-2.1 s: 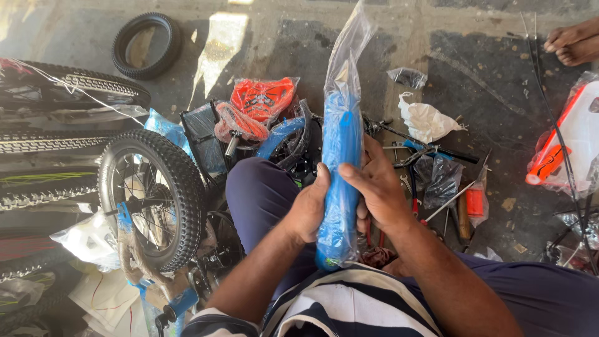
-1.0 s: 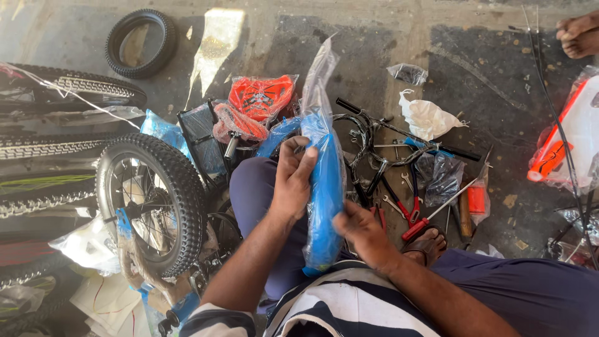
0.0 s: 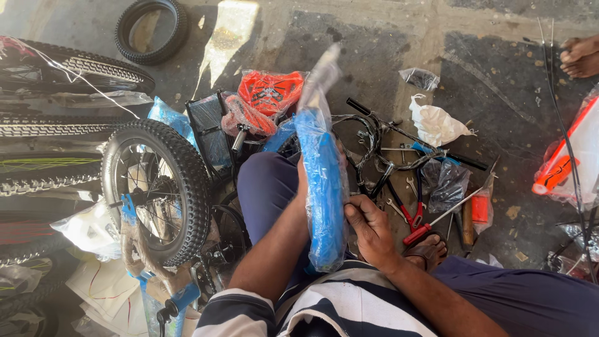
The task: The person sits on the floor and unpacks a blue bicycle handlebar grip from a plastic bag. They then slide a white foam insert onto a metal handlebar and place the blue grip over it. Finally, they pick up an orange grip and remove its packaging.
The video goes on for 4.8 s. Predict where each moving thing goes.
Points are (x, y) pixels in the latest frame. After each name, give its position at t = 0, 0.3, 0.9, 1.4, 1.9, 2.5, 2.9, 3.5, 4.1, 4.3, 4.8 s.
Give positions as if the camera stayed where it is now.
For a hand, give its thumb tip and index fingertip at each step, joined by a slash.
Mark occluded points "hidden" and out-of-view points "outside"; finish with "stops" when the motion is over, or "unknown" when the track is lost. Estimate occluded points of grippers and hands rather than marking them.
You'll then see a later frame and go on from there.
blue mudguard in clear plastic: (324, 187) (322, 191) (330, 192) (325, 192) (326, 194) (319, 201) (321, 195) (325, 174) (326, 190) (319, 191) (329, 194)
left hand: (318, 144)/(332, 144) (293, 147)/(322, 154) (307, 178)/(329, 186) (305, 163)/(325, 170) (328, 151)/(315, 145) (322, 174)/(314, 169) (328, 180)/(322, 148) (328, 189)/(325, 153) (339, 243)/(344, 231) (280, 153)/(299, 155) (299, 158)/(326, 158)
right hand: (348, 210)/(340, 210) (345, 224)/(341, 227) (340, 253)/(336, 249) (348, 220)/(339, 227) (336, 220)/(331, 213) (330, 238)/(338, 237) (335, 220)/(337, 223) (346, 231)/(333, 225) (344, 203)/(337, 160) (328, 205)/(325, 171) (348, 188)/(352, 193)

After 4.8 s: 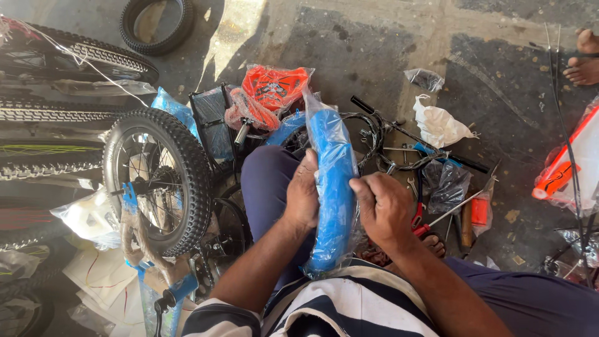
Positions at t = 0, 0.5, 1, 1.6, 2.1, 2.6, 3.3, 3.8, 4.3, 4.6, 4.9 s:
blue mudguard in clear plastic: (335, 187) (329, 185) (325, 181) (343, 182) (339, 183) (331, 187) (330, 188) (349, 191) (362, 188) (352, 187) (354, 186)
left hand: (306, 150)/(333, 151) (299, 157)/(332, 164) (309, 136)/(305, 131) (313, 123)/(321, 144) (324, 169)/(318, 186) (308, 172)/(332, 168) (337, 178)/(345, 178) (351, 183)/(369, 184) (354, 209)/(338, 212) (324, 206)/(322, 215) (344, 216)/(337, 221)
right hand: (355, 181)/(359, 187) (335, 215)/(347, 218) (335, 201)/(339, 165) (363, 129)/(338, 134) (357, 124)/(360, 141) (336, 174)/(350, 169) (331, 166)/(347, 163) (363, 101)/(349, 99) (350, 103)/(351, 111) stops

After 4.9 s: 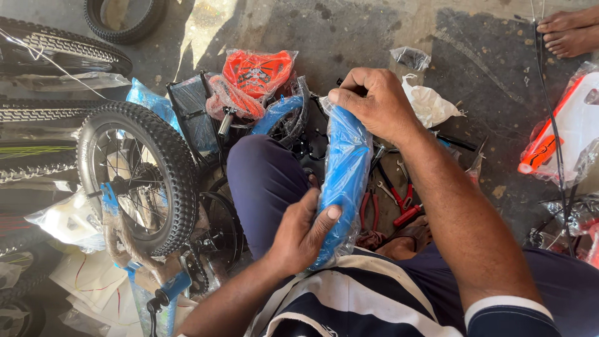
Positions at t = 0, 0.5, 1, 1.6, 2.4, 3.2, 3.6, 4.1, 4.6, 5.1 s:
blue mudguard in clear plastic: (343, 180) (310, 171) (313, 175) (315, 179) (317, 201) (327, 163) (297, 112) (357, 106) (275, 69) (268, 112)
left hand: (334, 211)/(328, 216) (287, 192)/(312, 195) (290, 132)/(306, 140) (309, 129)/(319, 125) (323, 153)/(335, 143) (338, 170)/(337, 132) (278, 51)/(295, 45) (365, 145)/(356, 109) (271, 103)/(262, 84) (262, 137)/(251, 118)
right hand: (333, 93)/(340, 97) (323, 181)/(318, 170) (308, 203)/(313, 180) (298, 216)/(304, 193) (333, 161)/(317, 137) (355, 171)/(360, 137) (371, 194)/(371, 192) (343, 191)/(342, 178) (369, 205)/(372, 198) (401, 187)/(411, 182)

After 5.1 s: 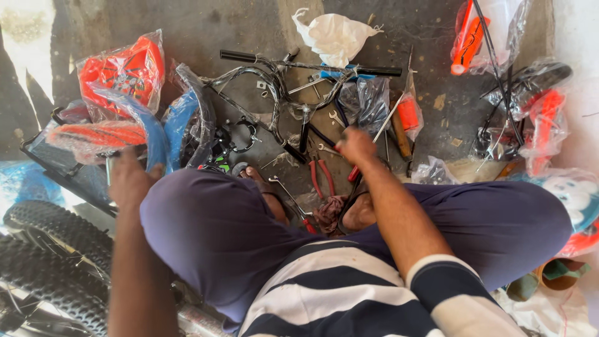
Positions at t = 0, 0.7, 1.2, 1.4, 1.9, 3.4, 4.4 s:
blue mudguard in clear plastic: (152, 131) (139, 137) stops
metal handlebar with black grips: (304, 77) (281, 76) (282, 83) stops
blue handlebar pad cover: (343, 73) (343, 73) (332, 93) (325, 83) (304, 133) (315, 148) (310, 140)
left hand: (161, 166)/(133, 150) (262, 120)/(243, 88) (254, 118)/(236, 93) (266, 121)/(247, 96) (310, 138)/(303, 111) (327, 160)/(309, 137) (318, 155)/(308, 130)
right hand: (337, 143)/(346, 133) (339, 76)/(341, 72) (351, 107)/(351, 85) (347, 92)/(354, 73) (333, 141)/(326, 118) (328, 139)/(327, 134) (334, 137)/(340, 125)

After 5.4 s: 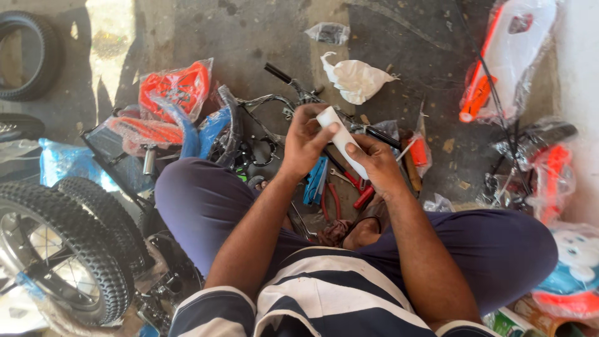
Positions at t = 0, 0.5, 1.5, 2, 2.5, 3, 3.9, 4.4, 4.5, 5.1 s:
white foam tube: (343, 141) (352, 126) (359, 121) (356, 124) (353, 126) (345, 126) (336, 127) (333, 130) stops
left hand: (333, 126)/(322, 112) (329, 110)/(326, 112) (322, 124)/(329, 107) (321, 125)/(323, 117) (321, 114)/(328, 116) (326, 127)/(330, 121) (331, 133)/(338, 127) (330, 136)/(343, 127) (332, 138)/(343, 128) (329, 140)/(339, 131)
right hand: (349, 148)/(345, 140) (377, 137)/(380, 124) (391, 130)/(392, 125) (385, 138)/(386, 132) (380, 143)/(380, 135) (366, 149)/(370, 141) (354, 155)/(361, 152) (349, 162)/(355, 162) (351, 160)/(358, 158) (343, 160)/(347, 157)

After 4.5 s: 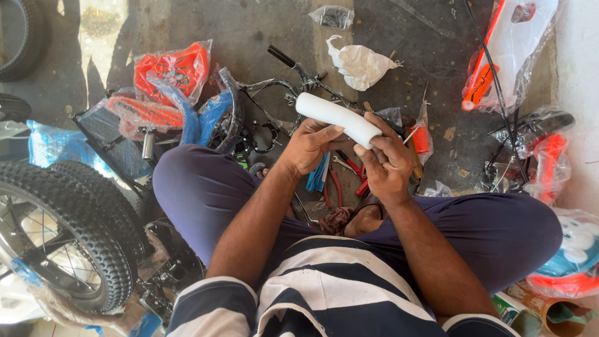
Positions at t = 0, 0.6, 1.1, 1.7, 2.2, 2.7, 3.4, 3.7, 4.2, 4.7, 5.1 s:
white foam tube: (340, 116) (337, 116) (333, 114) (332, 117) (339, 116) (343, 111) (347, 123) (353, 132) (352, 130) (355, 122) (361, 92)
left hand: (339, 127)/(349, 116) (335, 129)/(345, 120) (339, 126)/(348, 123) (342, 130)/(346, 123) (348, 146)/(348, 135) (345, 161)/(344, 128) (346, 170)/(344, 126) (349, 178)/(346, 133) (348, 180)/(349, 130) (347, 156)/(356, 127) (365, 93)/(365, 89)
right hand: (358, 149)/(365, 147) (350, 149)/(354, 145) (350, 150)/(354, 140) (355, 144)/(357, 133) (346, 139)/(354, 122) (344, 129)/(353, 113) (346, 175)/(346, 136) (351, 177)/(349, 158) (344, 179)/(350, 169) (356, 168)/(363, 150) (392, 108)/(403, 104)

